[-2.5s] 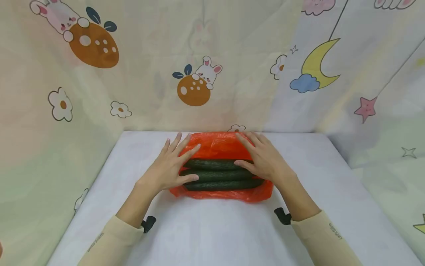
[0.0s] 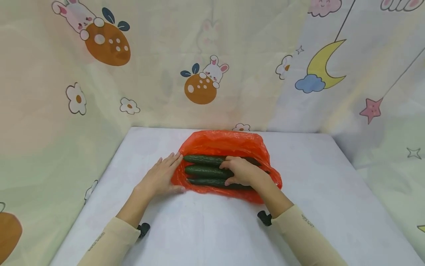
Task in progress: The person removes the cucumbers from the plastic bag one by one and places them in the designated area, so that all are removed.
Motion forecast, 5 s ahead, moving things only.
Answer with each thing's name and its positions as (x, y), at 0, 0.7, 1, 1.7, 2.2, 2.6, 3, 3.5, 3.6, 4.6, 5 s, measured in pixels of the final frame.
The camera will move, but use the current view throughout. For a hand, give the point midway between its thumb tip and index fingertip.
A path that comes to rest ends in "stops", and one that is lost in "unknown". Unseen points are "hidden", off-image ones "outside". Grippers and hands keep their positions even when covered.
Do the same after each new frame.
green cucumber: (222, 173) (222, 174) (222, 175) (223, 171) (227, 159) (237, 143) (253, 117) (288, 120) (291, 125) (300, 145) (307, 148)
right hand: (224, 178) (223, 178) (223, 177) (223, 174) (233, 162) (241, 145) (257, 119) (293, 119) (295, 123) (297, 146) (304, 149)

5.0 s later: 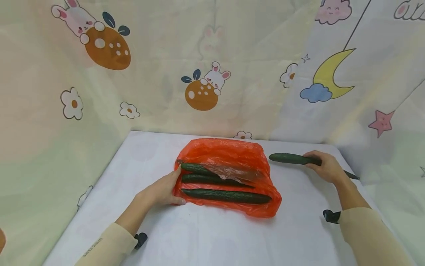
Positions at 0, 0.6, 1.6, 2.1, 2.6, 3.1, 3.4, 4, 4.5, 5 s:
green cucumber: (311, 161) (311, 167) (311, 171) stops
right hand: (308, 161) (307, 165) (276, 155) (244, 156) (223, 160) (215, 166) (210, 169) (205, 172) (209, 174) (205, 176)

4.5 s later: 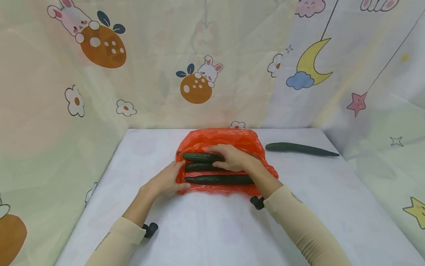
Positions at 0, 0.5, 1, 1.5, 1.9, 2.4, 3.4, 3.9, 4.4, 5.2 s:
green cucumber: (218, 158) (218, 159) (219, 158) (218, 158) (221, 159) (218, 154) (217, 132) (247, 99) (277, 110) (298, 142)
right hand: (210, 160) (207, 162) (210, 160) (213, 161) (213, 162) (211, 156) (217, 132) (248, 104) (278, 110) (291, 142)

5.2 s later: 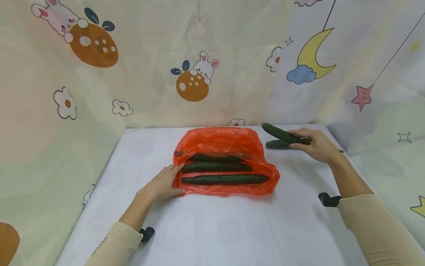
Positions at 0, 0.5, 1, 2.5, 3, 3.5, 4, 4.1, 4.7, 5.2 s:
green cucumber: (299, 140) (302, 148) (303, 151) (309, 157) stops
right hand: (291, 140) (293, 149) (296, 154) (291, 154) (283, 148) (270, 142) (257, 140) (253, 141) (235, 146) (219, 151)

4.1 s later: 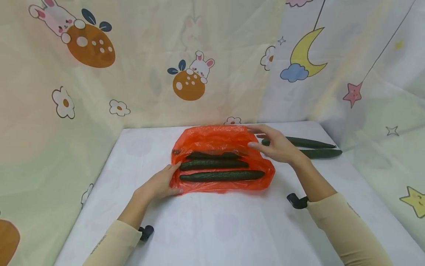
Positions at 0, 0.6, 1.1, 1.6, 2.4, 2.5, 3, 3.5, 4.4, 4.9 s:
right hand: (249, 137) (231, 142) (216, 147) (207, 151) (209, 164) (210, 166) (212, 173) (212, 180) (216, 185) (212, 183)

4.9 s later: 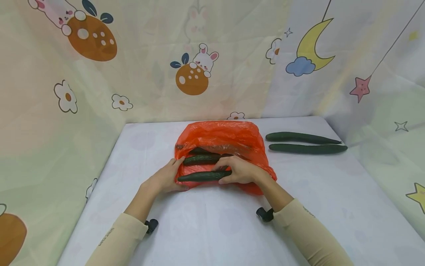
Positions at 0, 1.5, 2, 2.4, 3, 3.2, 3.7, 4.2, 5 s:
green cucumber: (220, 176) (200, 161) (205, 153) (216, 148) (217, 137) (220, 135) (257, 127) (294, 142) (309, 156)
left hand: (188, 173) (189, 170) (188, 173) (184, 174) (185, 182) stops
right hand: (216, 179) (199, 165) (206, 159) (217, 153) (222, 145) (225, 144) (260, 133) (291, 144) (306, 160)

